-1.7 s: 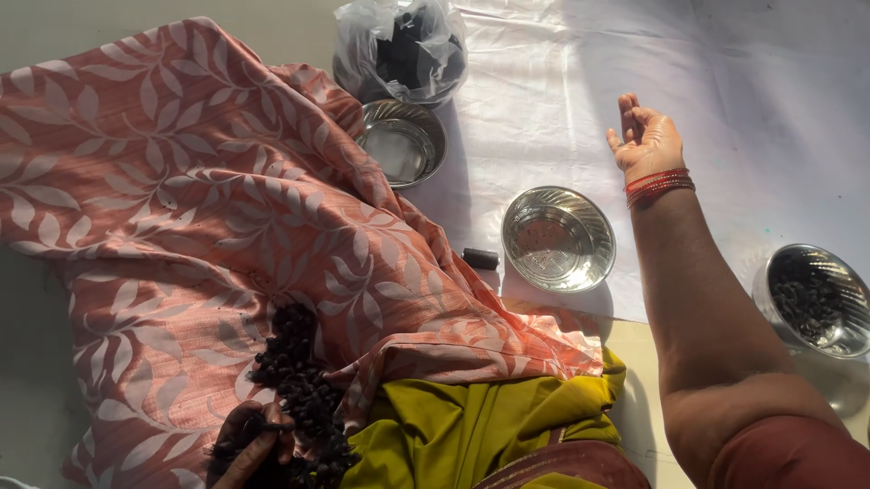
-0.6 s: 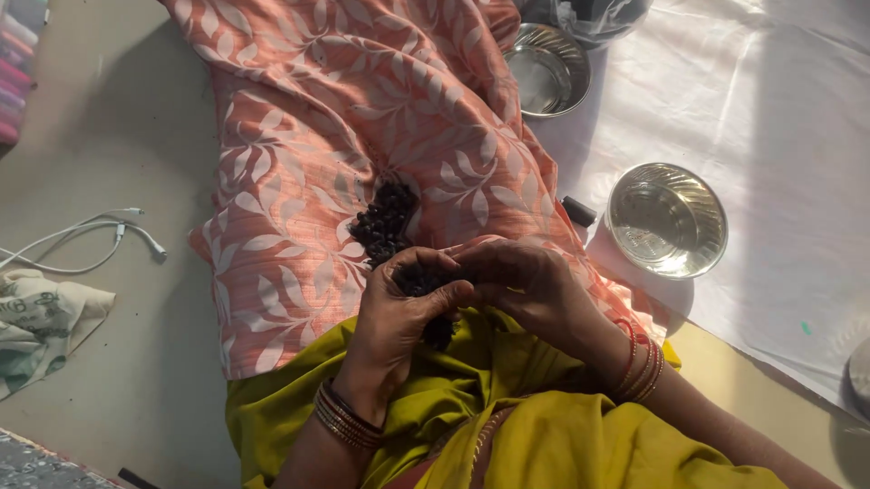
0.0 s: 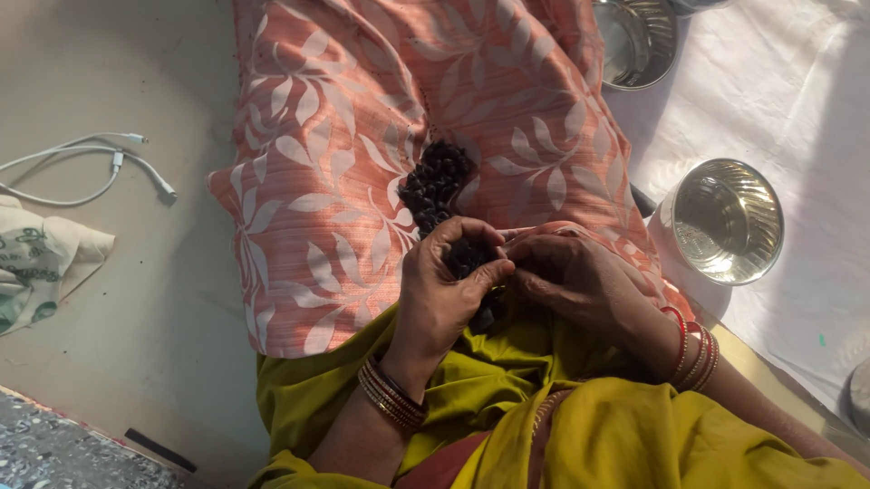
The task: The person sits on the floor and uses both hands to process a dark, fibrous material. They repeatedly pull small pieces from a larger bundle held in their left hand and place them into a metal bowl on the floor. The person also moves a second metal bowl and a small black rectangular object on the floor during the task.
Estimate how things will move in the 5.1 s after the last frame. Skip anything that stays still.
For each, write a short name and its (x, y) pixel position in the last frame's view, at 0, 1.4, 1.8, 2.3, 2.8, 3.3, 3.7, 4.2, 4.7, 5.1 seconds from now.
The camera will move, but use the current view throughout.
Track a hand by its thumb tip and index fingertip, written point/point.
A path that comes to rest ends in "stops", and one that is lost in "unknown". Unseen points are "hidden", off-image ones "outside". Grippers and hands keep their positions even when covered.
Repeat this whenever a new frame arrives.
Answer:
left hand: (508, 260)/(497, 242) (504, 260)/(500, 250) (506, 260)/(503, 249) (507, 242)/(506, 240) (504, 261)/(499, 248) (502, 267)/(501, 261) (499, 278)/(503, 269) (501, 249)/(497, 248) (491, 263)/(483, 240) (488, 262)/(487, 237)
right hand: (517, 280)/(501, 265) (523, 274)/(496, 258) (530, 269)/(519, 277) (508, 266)/(494, 266) (518, 274)/(504, 270) (502, 279)/(475, 269) (510, 284)/(488, 287) (505, 269)/(486, 267) (518, 267)/(497, 256) (533, 250)/(501, 249)

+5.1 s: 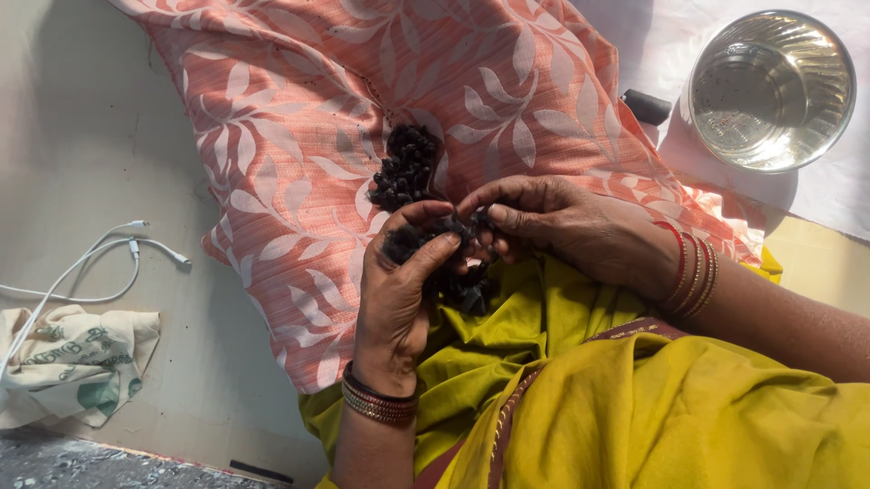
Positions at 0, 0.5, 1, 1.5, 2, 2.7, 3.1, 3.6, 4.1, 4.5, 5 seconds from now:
bundle of dark fibrous material: (419, 243) (422, 248) (425, 249) (435, 247) (443, 254) (431, 247) (434, 252) (434, 253) (435, 254) (431, 250) (420, 247)
left hand: (452, 236)/(445, 209) (462, 242)/(457, 216) (458, 235)/(458, 225) (469, 240)/(465, 227) (477, 243)/(465, 235) (474, 248)/(455, 231) (470, 248)/(464, 230) (468, 245)/(461, 232) (468, 249)/(457, 238) (470, 248)/(466, 238) (460, 242)/(447, 226)
right hand: (494, 208)/(466, 216) (487, 222)/(466, 202) (480, 232)/(468, 230) (477, 252)/(460, 252) (485, 257)/(469, 260) (477, 237)/(475, 252) (478, 248)/(474, 251) (483, 249)/(463, 236) (486, 252)/(461, 245) (484, 250)/(472, 261) (483, 209)/(470, 237)

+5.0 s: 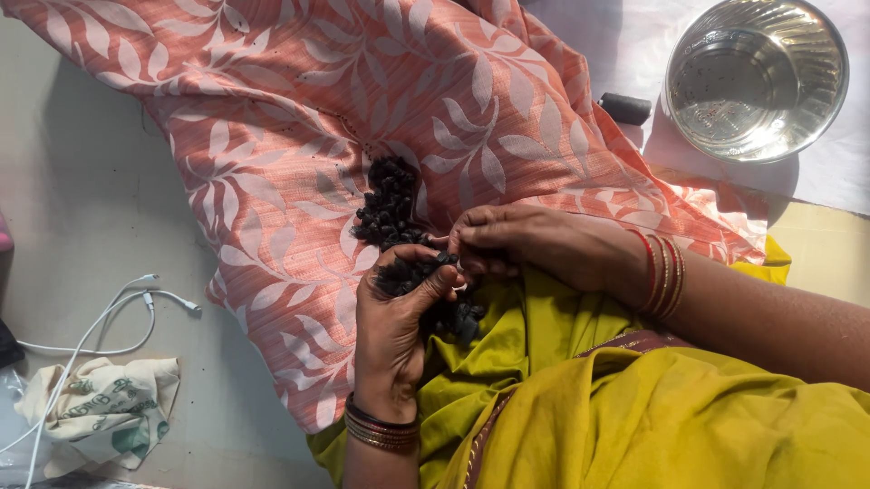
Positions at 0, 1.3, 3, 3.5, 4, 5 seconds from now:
bundle of dark fibrous material: (408, 276) (407, 286) hidden (422, 264) (403, 269) (438, 257)
steel bowl with dark scraps: hidden hidden outside outside outside (841, 183)
left hand: (446, 267)/(433, 252) (455, 271)/(451, 260) unknown
right hand: (465, 233)/(457, 261) (477, 237)/(442, 237) outside (803, 63)/(809, 40) outside (507, 254)/(484, 234)

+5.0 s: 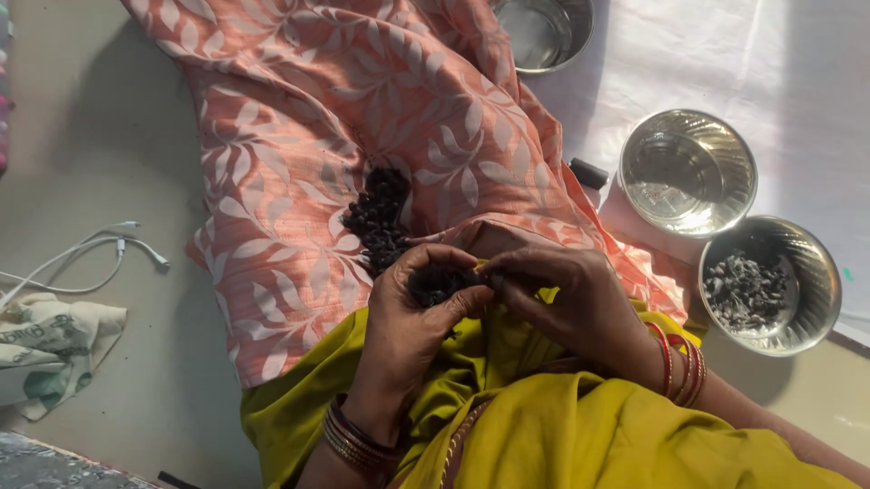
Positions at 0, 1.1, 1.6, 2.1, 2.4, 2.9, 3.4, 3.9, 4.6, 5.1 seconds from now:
bundle of dark fibrous material: (438, 285) (463, 299) (476, 309) (489, 320) (485, 316) (453, 302) (464, 306) (454, 299) stops
left hand: (485, 293)/(474, 268) (497, 293)/(488, 281) (485, 311)/(503, 277) (481, 324)/(509, 294) (489, 324)/(507, 298) (487, 307)/(489, 283) (508, 310)/(496, 282) (500, 305)/(485, 271) (501, 306)/(487, 285) (495, 311)/(480, 289)
right hand: (502, 296)/(484, 273) (513, 286)/(510, 268) (516, 298)/(503, 296) (509, 319)/(488, 303) (512, 320)/(493, 316) (724, 271)/(718, 265) (528, 329)/(505, 275) (523, 312)/(509, 295) (523, 326)/(498, 323) (518, 323)/(494, 316)

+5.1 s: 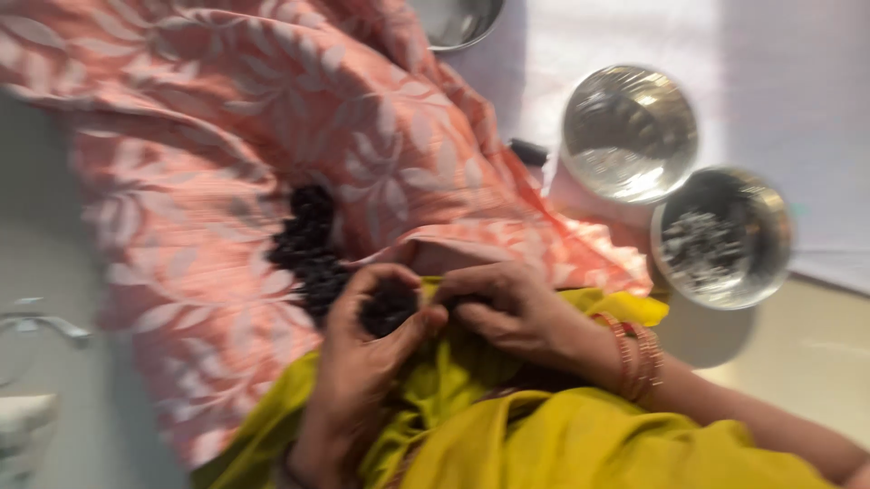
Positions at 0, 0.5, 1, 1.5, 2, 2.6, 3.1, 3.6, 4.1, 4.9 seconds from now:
bundle of dark fibrous material: (387, 307) (391, 310) (379, 306) (398, 307) (407, 313) (415, 314) (432, 329) (428, 308) (423, 315) (412, 303)
left hand: (436, 307)/(417, 287) (443, 301)/(428, 295) (437, 301)/(421, 285) (456, 309)/(448, 295) (449, 299)/(445, 285) (439, 309)/(433, 289) (419, 340)/(436, 282) (435, 311)/(439, 277) (430, 317)/(447, 286) (455, 297)/(448, 281)
right hand: (464, 314)/(439, 311) (457, 315)/(442, 315) (565, 237)/(548, 240) (545, 262)/(528, 244) (469, 301)/(463, 300) (460, 305)/(447, 295) (452, 309)/(446, 307) (461, 294)/(439, 293) (468, 299)/(451, 306) (609, 240)/(594, 220)

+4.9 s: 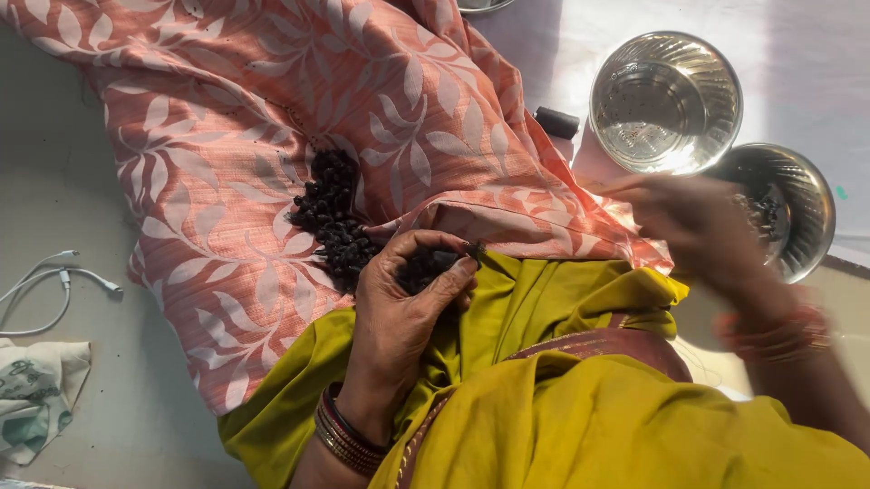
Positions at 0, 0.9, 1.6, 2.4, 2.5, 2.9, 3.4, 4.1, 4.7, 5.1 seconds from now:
bundle of dark fibrous material: (426, 269) hidden (432, 273) (448, 286) (452, 290) (434, 274) (435, 278) (465, 275) (480, 274) (437, 264)
left hand: (470, 264)/(463, 248) (470, 304)/(494, 269) (477, 270)/(466, 251) (466, 288)/(472, 264) (463, 293)/(474, 267) (470, 282)/(474, 263) (477, 276)/(463, 258) (453, 293)/(473, 248) (464, 285)/(480, 250) (469, 259)/(463, 242)
right hand: (632, 214)/(617, 193) (496, 295)/(474, 282) (705, 224)/(710, 195) (494, 287)/(475, 283) (496, 290)/(473, 286) (529, 261)/(512, 260) (652, 219)/(638, 188) (496, 277)/(495, 269) (500, 273)/(472, 271) (719, 204)/(718, 194)

